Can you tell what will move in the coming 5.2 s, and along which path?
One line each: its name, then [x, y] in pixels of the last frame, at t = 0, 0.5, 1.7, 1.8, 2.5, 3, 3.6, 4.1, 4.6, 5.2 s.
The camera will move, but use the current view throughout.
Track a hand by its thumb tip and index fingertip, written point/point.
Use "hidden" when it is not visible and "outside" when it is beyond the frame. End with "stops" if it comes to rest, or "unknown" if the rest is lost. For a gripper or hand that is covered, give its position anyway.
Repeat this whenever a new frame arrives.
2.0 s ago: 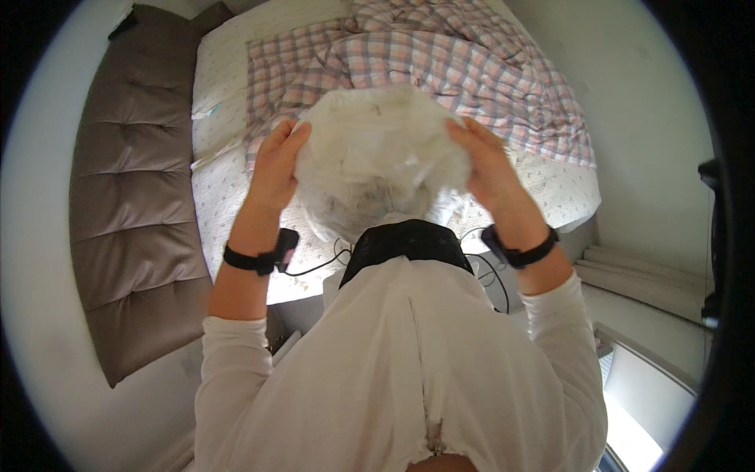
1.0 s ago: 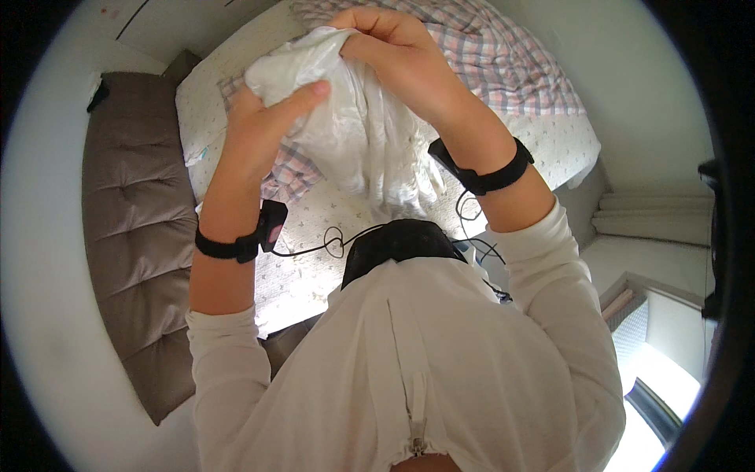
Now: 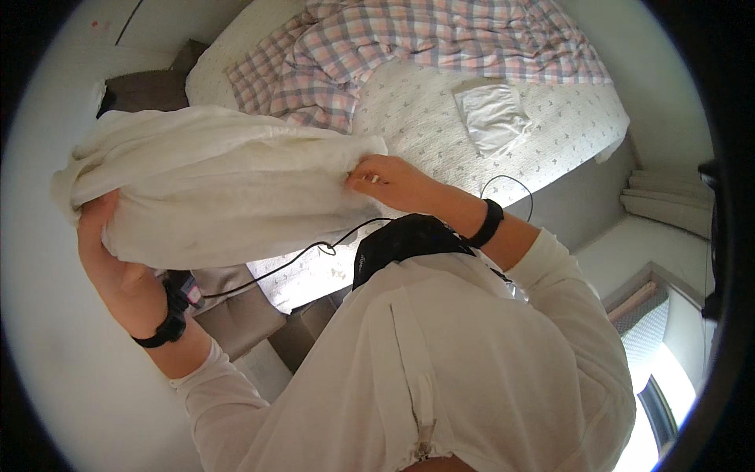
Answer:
white satin shirt: [224, 186] [261, 279] [345, 151] [356, 154] [419, 174] [422, 186] [422, 161] [477, 131] [489, 121] [481, 170]
folded white shorts: [492, 117] [492, 117] [492, 117] [492, 117] [492, 117] [492, 117] [492, 117] [492, 117] [496, 155] [477, 207]
left hand: [115, 204]/[100, 164] [116, 301]/[86, 249] [276, 248]/[268, 233] [301, 254]/[292, 238] [378, 150]/[373, 153] [407, 223]/[394, 220] [398, 157]/[388, 161] [451, 128]/[443, 123] [473, 128]/[465, 130] [447, 165]/[446, 166]
right hand: [357, 188]/[362, 186] [351, 159]/[334, 178] [422, 134]/[418, 113] [431, 150]/[426, 130] [456, 215]/[466, 209] [447, 217]/[455, 213] [432, 155]/[452, 157] [502, 131]/[514, 131] [507, 115]/[513, 111] [510, 180]/[504, 183]

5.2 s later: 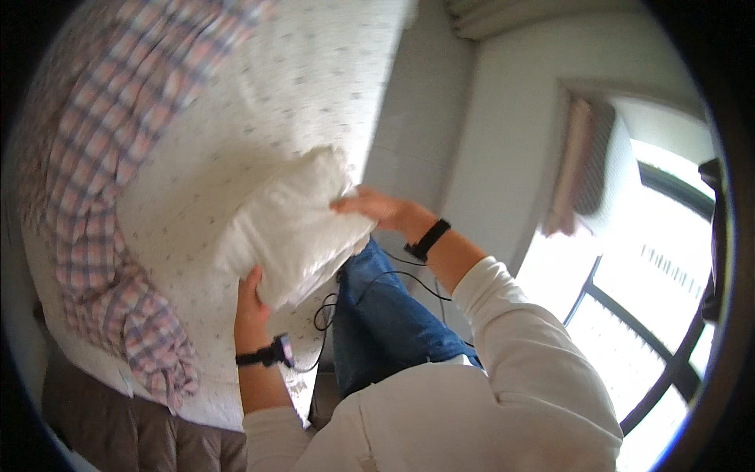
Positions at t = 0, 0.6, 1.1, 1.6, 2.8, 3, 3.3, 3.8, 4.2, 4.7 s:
white satin shirt: [293, 224] [540, 279] [623, 195] [601, 191] hidden hidden hidden hidden hidden hidden
folded white shorts: [330, 271] [511, 252] [608, 236] hidden hidden hidden hidden hidden hidden hidden
left hand: [256, 268]/[260, 254] [494, 320]/[479, 262] [620, 205]/[601, 175] [611, 199]/[599, 170] [248, 439]/[246, 428] [255, 439]/[254, 431] [256, 444]/[256, 438] outside [177, 469]/[174, 461] [159, 370]/[160, 372]
right hand: [332, 209]/[331, 199] [572, 306]/[571, 267] [635, 218]/[625, 215] [593, 227]/[599, 223] [226, 340]/[227, 332] [218, 325]/[222, 315] [221, 358]/[229, 345] [36, 369]/[34, 350] [65, 363]/[60, 356] [97, 354]/[96, 347]

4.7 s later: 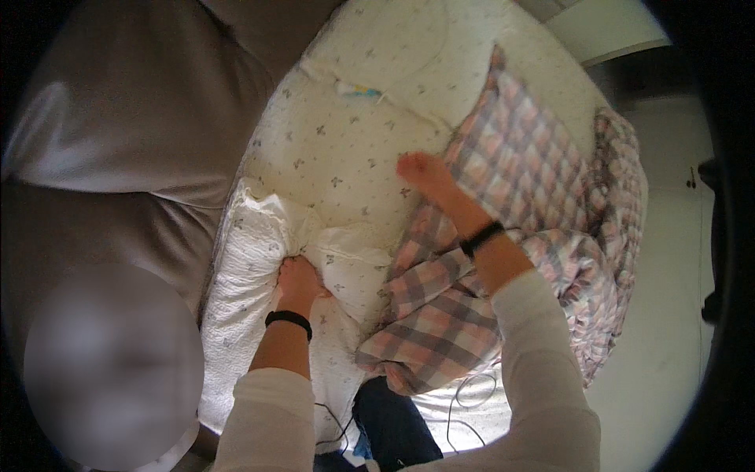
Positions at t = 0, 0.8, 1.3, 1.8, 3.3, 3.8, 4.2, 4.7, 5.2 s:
white patterned frilled pillow: [407, 59] [403, 33] [439, 7] [426, 5] [436, 52] stops
white patterned frilled pillow: [277, 295] [277, 295] [277, 295] [277, 295] [277, 295] [277, 295] [295, 288] [303, 292] [303, 292]
small blue tube: [360, 91] [360, 91] [360, 91] [360, 91] [360, 91] [360, 91] [360, 91] [360, 91] [314, 108]
left hand: [328, 298]/[300, 268] [325, 304]/[300, 275] [328, 299]/[301, 274] [320, 296]/[296, 275] [319, 296]/[298, 272] [321, 290]/[301, 268] [331, 281]/[308, 256] [317, 358]/[287, 350] [320, 349]/[286, 341]
right hand: [397, 171]/[401, 165] [401, 84]/[389, 88] [433, 49]/[432, 50] [427, 47]/[424, 50] [290, 143]/[298, 143] [313, 225]/[335, 206] [354, 262]/[369, 233] [299, 171]/[314, 146] [288, 121]/[294, 122]

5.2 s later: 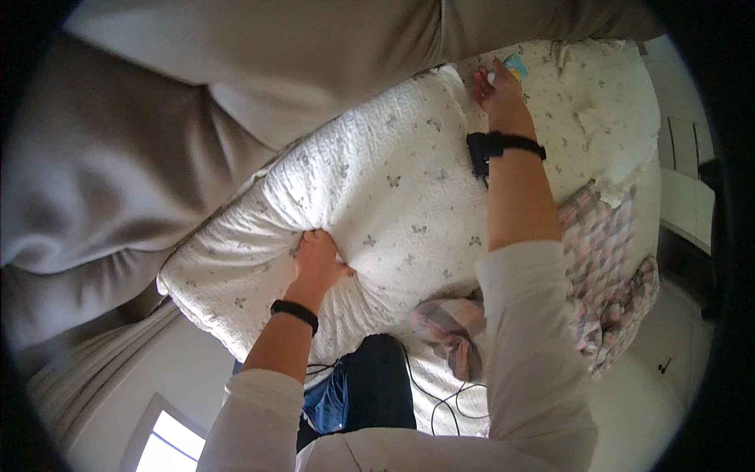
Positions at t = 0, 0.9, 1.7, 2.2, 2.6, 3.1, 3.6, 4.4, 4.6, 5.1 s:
pink and grey plaid quilt: [596, 277] [596, 277] [596, 277] [554, 313] [532, 420] [494, 416] outside outside outside outside
small blue tube: [510, 70] [346, 268] [448, 229] [526, 129] [568, 63] stops
left hand: [352, 269]/[320, 240] [275, 340]/[268, 319] [290, 311]/[270, 279] [281, 302]/[263, 272] [303, 353]/[298, 318] [346, 427]/[357, 415] outside outside outside outside
right hand: [491, 59]/[487, 64] [330, 270]/[337, 272] [424, 231]/[424, 228] [520, 347]/[523, 354] [398, 410]/[409, 386] [382, 469]/[381, 455] [458, 438]/[457, 417] outside outside outside

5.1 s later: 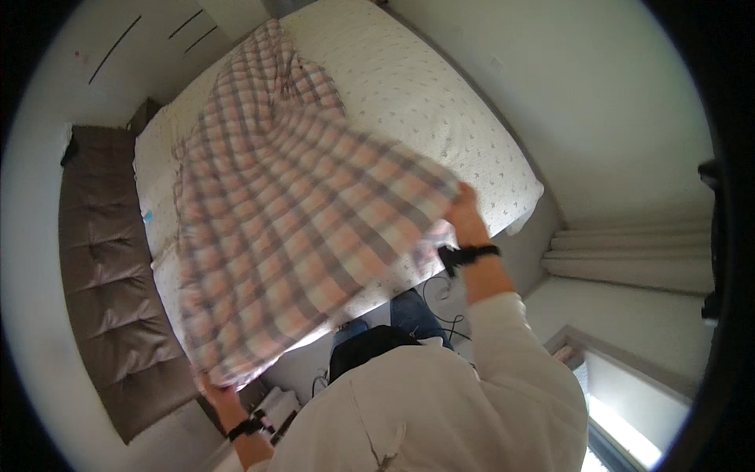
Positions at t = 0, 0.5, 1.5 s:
pink and grey plaid quilt: [289, 206] [341, 187] [318, 179]
left hand: [201, 371]/[202, 359] [288, 367]/[281, 359] [303, 390]/[283, 382]
right hand: [456, 184]/[439, 180] [500, 315]/[510, 303] [518, 264]/[519, 267]

